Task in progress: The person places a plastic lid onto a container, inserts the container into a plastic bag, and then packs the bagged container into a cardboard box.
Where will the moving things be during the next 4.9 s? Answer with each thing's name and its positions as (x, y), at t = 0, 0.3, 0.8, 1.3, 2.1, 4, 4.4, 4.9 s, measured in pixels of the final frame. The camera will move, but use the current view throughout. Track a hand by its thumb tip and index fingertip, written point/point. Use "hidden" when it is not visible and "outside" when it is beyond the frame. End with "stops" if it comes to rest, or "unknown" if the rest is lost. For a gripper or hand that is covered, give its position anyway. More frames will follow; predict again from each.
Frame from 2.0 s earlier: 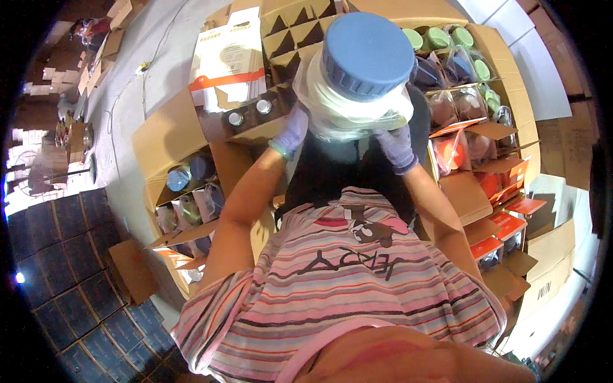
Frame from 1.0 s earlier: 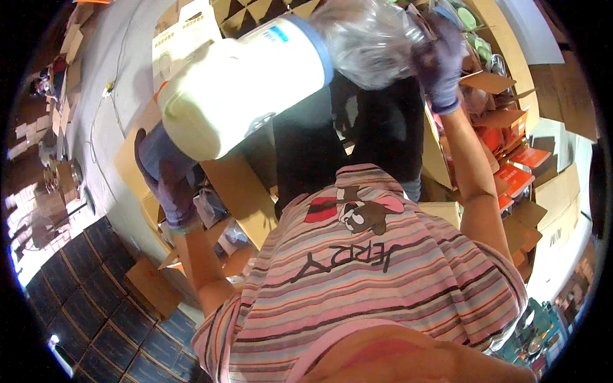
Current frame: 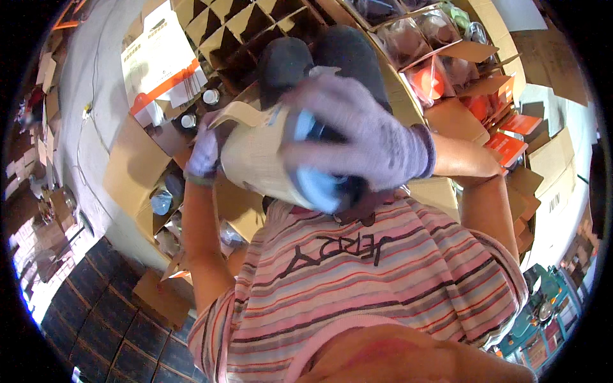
cream thermos jug with blue cap: (261, 153) (272, 103) (277, 130) (286, 108) (348, 140) (348, 140) (357, 140) (365, 138)
round blue plastic base lid: (321, 163) (343, 72) (349, 122) (379, 82) (338, 38) (317, 56) (320, 55) (324, 54)
silver glass thermos liner: (211, 98) (211, 98) (211, 98) (211, 98) (211, 98) (226, 70) (367, 57) (409, 109)
left hand: (211, 118)/(215, 107) (199, 108)/(199, 101) (220, 103)/(221, 87) (252, 100)/(254, 71) (310, 142)/(327, 101) (168, 128)/(162, 117) (289, 185)/(284, 128) (273, 184)/(267, 126)
right hand: (340, 166)/(298, 106) (344, 114)/(332, 23) (354, 191)/(318, 108) (409, 178)/(372, 43) (357, 46)/outside (340, 56)/(308, 23) (465, 50)/(439, 24) (414, 134)/(411, 92)

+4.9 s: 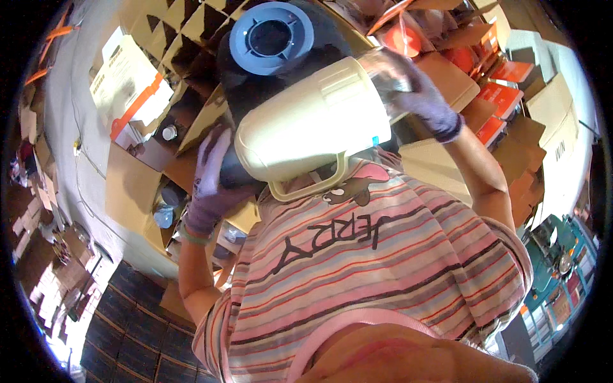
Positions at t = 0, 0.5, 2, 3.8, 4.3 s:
cream thermos jug with blue cap: (308, 124) (315, 126) (233, 137) (210, 128) (210, 130)
round blue plastic base lid: (271, 38) (271, 38) (252, 49) (258, 60) (303, 57)
silver glass thermos liner: (381, 73) hidden (262, 108) hidden hidden
left hand: (254, 182)/(230, 127) (248, 177)/(233, 143) (192, 182)/(196, 166) (184, 174)/(193, 151) (159, 193)/(159, 170)
right hand: (388, 99)/(378, 54) (366, 123)/(356, 84) (287, 69)/(233, 23) (253, 10)/outside (285, 13)/(249, 15)

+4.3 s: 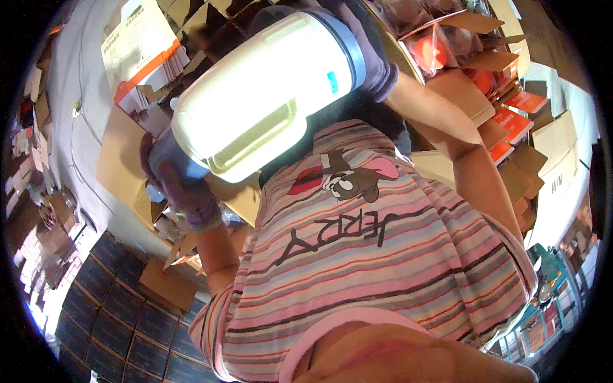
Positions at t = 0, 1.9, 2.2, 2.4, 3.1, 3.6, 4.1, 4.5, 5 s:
cream thermos jug with blue cap: (261, 96) (273, 107) (281, 83) (275, 79) (218, 151) (242, 90) (239, 80) (188, 90) (171, 92)
round blue plastic base lid: (345, 48) (375, 79) (384, 53) (382, 60) (298, 100) (346, 45) (358, 36) (247, 30) (200, 22)
clear plastic bag: (333, 106) (333, 106) (333, 106) (333, 106) (333, 106) (333, 106) (333, 106) (323, 86) (346, 58)
left hand: (163, 163)/(166, 139) (103, 182)/(109, 121) (145, 174)/(126, 112) (130, 128)/(131, 96) (177, 155)/(183, 132) (102, 197)/(104, 147) (145, 160)/(122, 144) (154, 160)/(131, 143) (128, 187)/(139, 147)
right hand: (339, 1)/outside (366, 23)/(324, 8) (348, 30)/outside (374, 41)/outside (354, 111)/(320, 104) (322, 43)/(314, 24) (346, 38)/(328, 10) (322, 64)/(328, 47) (393, 36)/(386, 29)

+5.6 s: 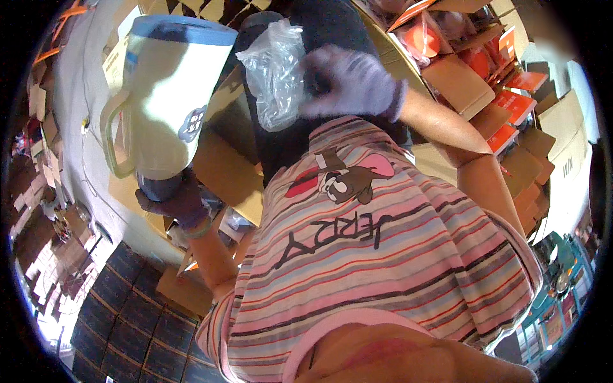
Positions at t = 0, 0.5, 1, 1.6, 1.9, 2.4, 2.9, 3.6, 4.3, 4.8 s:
cream thermos jug with blue cap: (170, 101) (160, 120) (211, 85) (269, 93) (273, 101) (154, 148) (160, 190) (225, 106) (203, 125) (189, 131)
round blue plastic base lid: (185, 29) (163, 44) (266, 20) (346, 43) (351, 54) (158, 79) (169, 92) (267, 47) (229, 56) (185, 72)
clear plastic bag: (276, 75) (263, 31) (336, 40) (363, 26) (370, 37) (210, 21) (233, 31) (303, 30) (272, 54) (266, 69)
left hand: (149, 187)/(146, 158) (145, 200)/(146, 167) (199, 141)/(162, 145) (203, 173)/(187, 158) (202, 172)/(190, 157) (148, 230)/(142, 196) (147, 251)/(143, 207) (193, 170)/(175, 158) (201, 185)/(175, 180) (191, 189)/(188, 173)
right hand: (310, 95)/(309, 63) (280, 7)/(277, 8) (385, 45)/(380, 34) outside outside outside (275, 18)/(267, 21) (369, 56)/(348, 37) (289, 110)/(269, 52) (281, 71)/(281, 35)

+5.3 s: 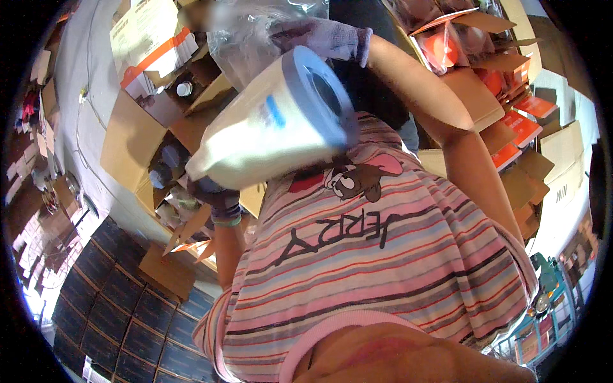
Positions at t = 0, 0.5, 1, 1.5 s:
cream thermos jug with blue cap: (261, 129) (227, 113) (249, 116) (248, 95)
round blue plastic base lid: (322, 96) (256, 60) (303, 71) (304, 33)
clear plastic bag: (254, 40) (271, 24) (235, 34) (274, 4)
right hand: (282, 48)/(266, 36) (300, 44)/(289, 17) (269, 19)/outside (310, 22)/(312, 20)

